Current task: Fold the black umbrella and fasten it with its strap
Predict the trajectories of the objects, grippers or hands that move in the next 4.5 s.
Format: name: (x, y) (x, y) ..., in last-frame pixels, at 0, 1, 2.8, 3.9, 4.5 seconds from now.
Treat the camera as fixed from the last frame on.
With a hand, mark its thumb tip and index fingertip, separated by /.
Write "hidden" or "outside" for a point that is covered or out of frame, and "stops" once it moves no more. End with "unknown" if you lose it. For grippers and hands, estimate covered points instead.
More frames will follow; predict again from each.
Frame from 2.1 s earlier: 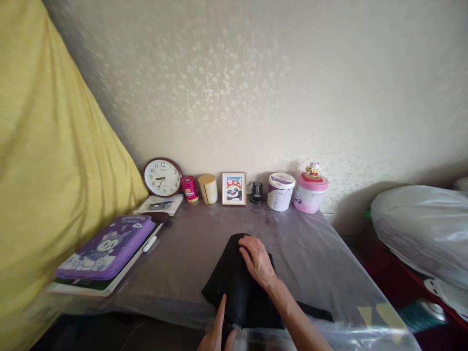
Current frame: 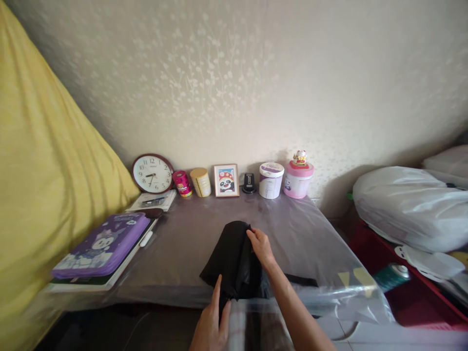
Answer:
left hand: (225, 301)/(219, 277) (228, 301)/(228, 276) (222, 287)/(217, 275) (224, 291)/(216, 275) (228, 293)/(218, 276)
right hand: (248, 231)/(246, 232) (229, 254)/(226, 252) unknown

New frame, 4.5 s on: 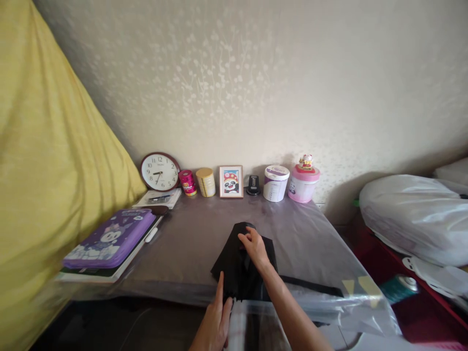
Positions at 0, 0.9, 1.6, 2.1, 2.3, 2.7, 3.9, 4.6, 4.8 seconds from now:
right hand: (240, 234)/(244, 228) (240, 273)/(235, 268) (226, 261)/(221, 256) (237, 252)/(230, 247) (238, 246)/(231, 242) (258, 222)/(254, 225) (255, 236)/(256, 243) (233, 262)/(229, 256) (228, 275)/(221, 267)

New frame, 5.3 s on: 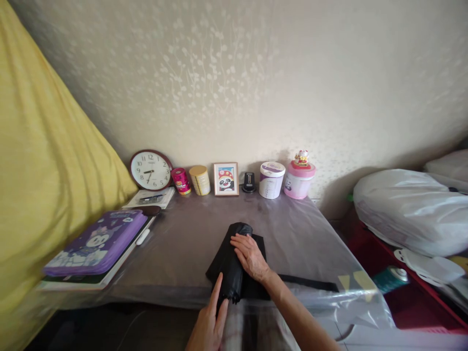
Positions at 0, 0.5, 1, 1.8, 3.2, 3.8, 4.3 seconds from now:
left hand: (227, 298)/(220, 275) (224, 296)/(218, 276) (224, 298)/(218, 278) (226, 297)/(218, 277) (223, 296)/(214, 277) (221, 294)/(215, 277) (218, 295)/(216, 275)
right hand: (237, 250)/(230, 243) (242, 238)/(235, 233) (270, 243)/(265, 244) (255, 243)/(255, 245) (219, 271)/(214, 263) (232, 257)/(224, 250) (236, 236)/(230, 230)

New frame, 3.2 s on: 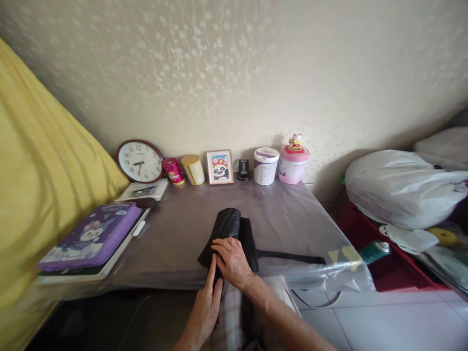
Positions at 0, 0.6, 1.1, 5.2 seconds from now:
black folding umbrella: (227, 247) (226, 246) (226, 246) (247, 252)
right hand: (216, 255)/(211, 248) (228, 241)/(220, 236) (231, 221)/(226, 217) (250, 226)/(265, 214)

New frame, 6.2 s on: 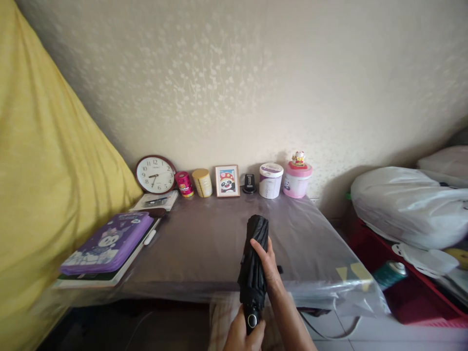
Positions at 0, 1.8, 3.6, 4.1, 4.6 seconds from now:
black folding umbrella: (254, 266) (245, 266) (252, 288) (252, 290) (242, 280)
left hand: (264, 319)/(258, 311) (247, 279)/(251, 275) (241, 295)/(260, 327) (241, 300)/(260, 334) (231, 292)/(247, 309)
right hand: (254, 238)/(259, 232) (242, 245)/(248, 241) (244, 283)/(231, 268) unknown

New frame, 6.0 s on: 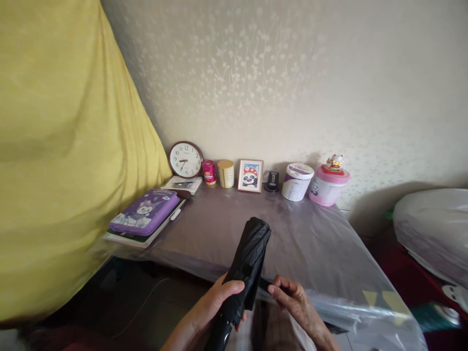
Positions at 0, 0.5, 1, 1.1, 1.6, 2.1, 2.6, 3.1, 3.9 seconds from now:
black folding umbrella: (245, 270) (246, 266) (248, 269) (247, 269) (245, 269) (239, 260) (248, 266) (250, 270) (249, 271)
left hand: (241, 282)/(243, 285) (243, 276)/(246, 279) (246, 279)/(250, 278) (245, 279)/(249, 279) (241, 270)/(250, 290) (235, 261)/(244, 279) (248, 279)/(250, 276) (251, 288)/(251, 274) (253, 291)/(252, 273)
right hand: (270, 286)/(279, 301) (273, 286)/(281, 302) (273, 286)/(270, 282) (273, 284)/(270, 276) (279, 276)/(274, 273) (280, 283)/(274, 284) (273, 278)/(265, 279) (264, 276)/(257, 274) (259, 273)/(256, 270)

